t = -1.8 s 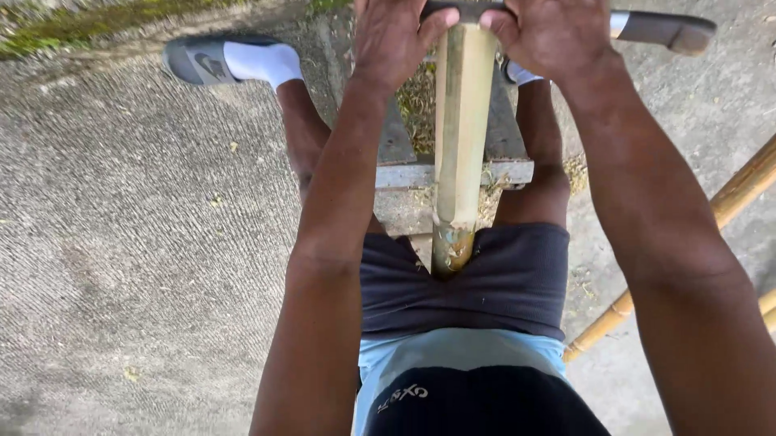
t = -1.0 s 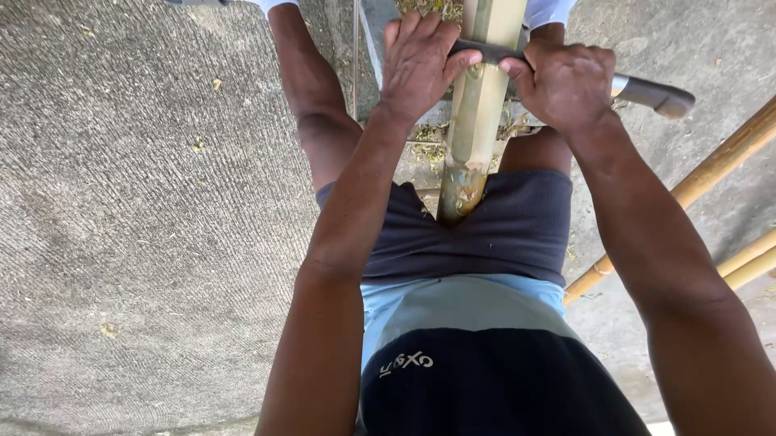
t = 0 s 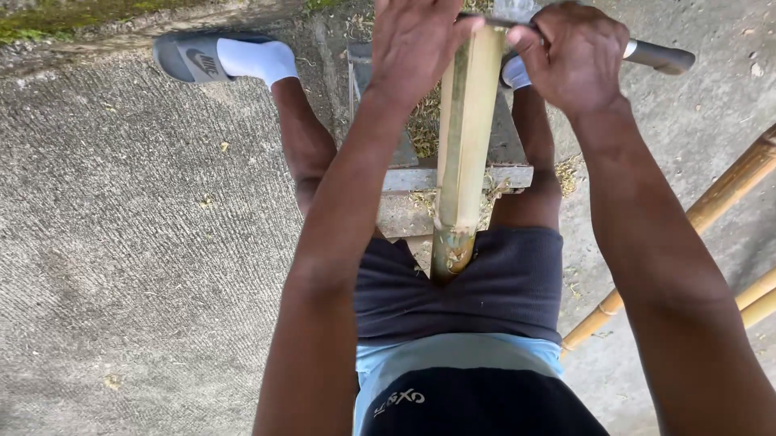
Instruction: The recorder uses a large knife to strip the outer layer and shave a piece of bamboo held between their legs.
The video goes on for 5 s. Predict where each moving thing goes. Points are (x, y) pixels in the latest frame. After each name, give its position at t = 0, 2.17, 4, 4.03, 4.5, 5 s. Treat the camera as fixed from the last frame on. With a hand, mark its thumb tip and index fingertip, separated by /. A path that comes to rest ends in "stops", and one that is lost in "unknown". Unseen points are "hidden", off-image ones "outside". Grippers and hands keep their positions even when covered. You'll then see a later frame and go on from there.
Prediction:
large knife with dark handle: (515, 27) (506, 1) (495, 89) (495, 102) (489, 204) (498, 64)
right hand: (521, 47)/(550, 52) (516, 3)/outside (479, 99)/(516, 115) (479, 113)/(513, 129) (478, 208)/(505, 214) (481, 79)/(512, 77)

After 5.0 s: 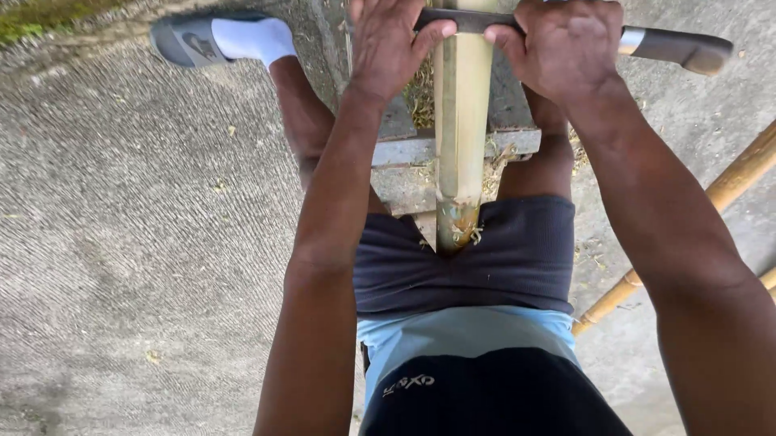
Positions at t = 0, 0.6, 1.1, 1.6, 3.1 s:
large knife with dark handle: (515, 23) (501, 198) (508, 130) (507, 116) (497, 169)
right hand: (495, 42)/(531, 37) (485, 203)/(521, 209) (500, 137)/(539, 142) (499, 141)/(539, 151) (489, 181)/(522, 190)

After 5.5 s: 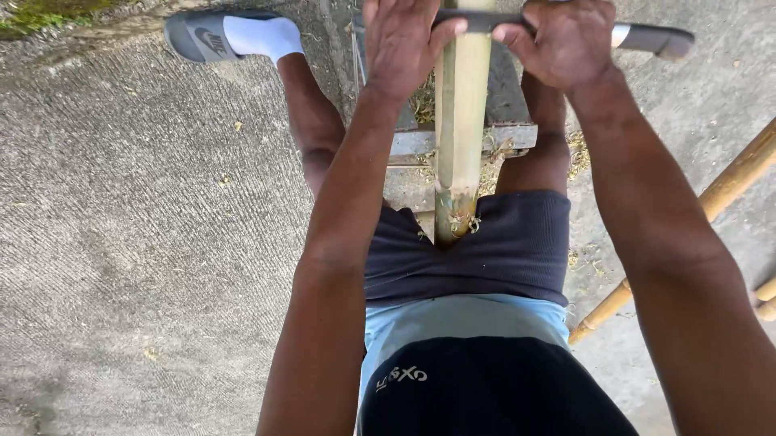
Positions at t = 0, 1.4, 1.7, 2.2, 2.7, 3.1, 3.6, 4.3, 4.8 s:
large knife with dark handle: (509, 22) (501, 9) (496, 103) (498, 87) (503, 12) (492, 141) (505, 61) (500, 74) (501, 149)
right hand: (500, 40)/(538, 39) (496, 18)/(510, 23) (477, 106)/(509, 118) (486, 91)/(519, 104) (494, 25)/(514, 23) (478, 147)/(504, 150) (494, 67)/(523, 81) (491, 82)/(514, 85) (491, 154)/(512, 148)

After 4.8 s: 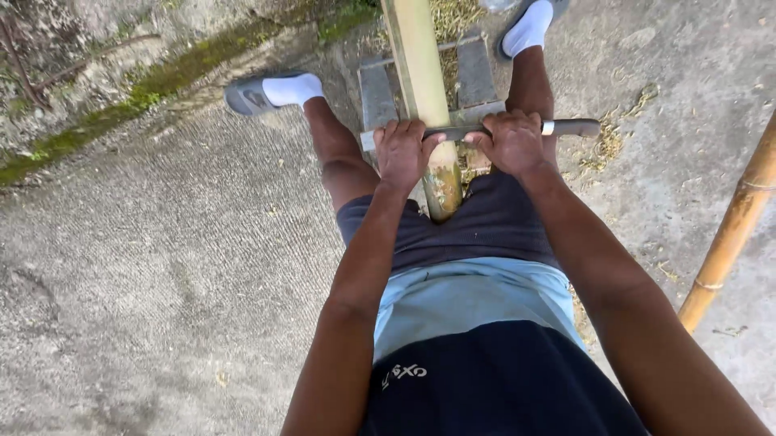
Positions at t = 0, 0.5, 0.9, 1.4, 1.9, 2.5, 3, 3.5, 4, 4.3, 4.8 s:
large knife with dark handle: (473, 132) (471, 113) (467, 132) (463, 125) (466, 138) (463, 127) (469, 158) (465, 151) (467, 147) (460, 121) (465, 136)
left hand: (444, 137)/(424, 134) (438, 127)/(420, 127) (435, 137)/(413, 136) (433, 127)/(411, 121) (438, 139)/(418, 136) (435, 131)/(413, 126) (442, 162)/(419, 163) (432, 154)/(415, 152) (436, 147)/(415, 149) (431, 121)/(411, 118) (440, 138)/(419, 134)
right hand: (466, 138)/(489, 133) (464, 128)/(490, 135) (459, 136)/(482, 137) (454, 129)/(479, 126) (464, 142)/(481, 134) (459, 134)/(481, 133) (464, 162)/(485, 155) (457, 156)/(481, 150) (461, 150)/(484, 146) (456, 127)/(482, 125) (464, 143)/(487, 143)

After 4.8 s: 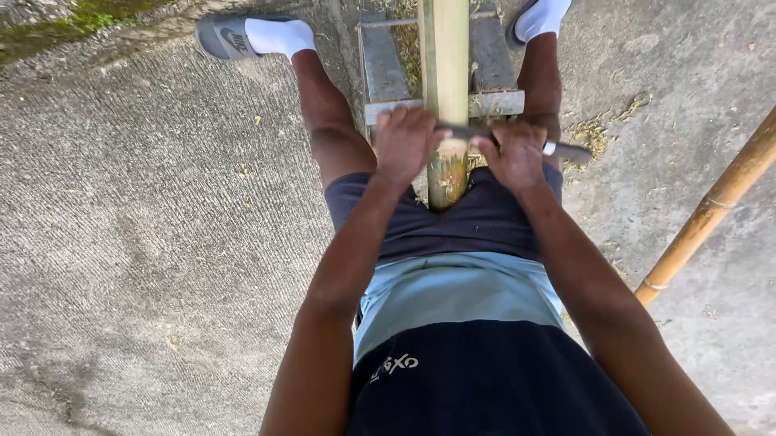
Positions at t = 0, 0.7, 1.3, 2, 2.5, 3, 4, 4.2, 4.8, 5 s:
large knife with dark handle: (475, 133) (476, 127) (475, 130) outside outside outside outside outside (492, 64) (488, 101)
left hand: (450, 134)/(429, 126) (450, 133)/(431, 127) (442, 127)/(423, 107) outside unknown
right hand: (473, 140)/(495, 142) (471, 139)/(491, 146) (466, 133)/(490, 134) outside outside outside outside outside (481, 69)/(513, 76) (478, 104)/(510, 117)

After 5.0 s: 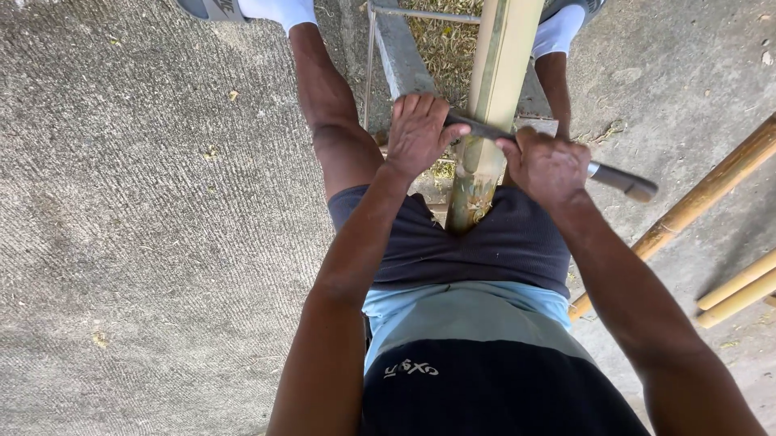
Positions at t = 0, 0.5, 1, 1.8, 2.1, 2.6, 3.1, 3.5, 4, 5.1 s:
large knife with dark handle: (509, 138) (522, 83) (544, 6) (536, 51) (530, 57) (526, 66) (506, 145) (507, 129) (497, 199) outside
short pale green bamboo piece: (495, 94) (495, 94) (495, 94) (495, 94) (495, 94) (495, 94) (495, 94) (495, 94) (495, 94) (455, 71)
left hand: (468, 130)/(441, 113) (478, 77)/(449, 61) outside (496, 41)/(463, 20) (490, 49)/(465, 22) (490, 56)/(460, 35) (467, 138)/(440, 119) (468, 126)/(443, 107) (462, 191)/(440, 170) (466, 166)/(429, 141)
right hand: (499, 140)/(527, 156) (510, 89)/(539, 100) (544, 18)/(566, 16) (530, 59)/(554, 67) (531, 60)/(554, 67) (521, 73)/(547, 83) (496, 147)/(521, 160) (497, 142)/(519, 152) (489, 203)/(508, 203) (532, 10)/(543, 30)

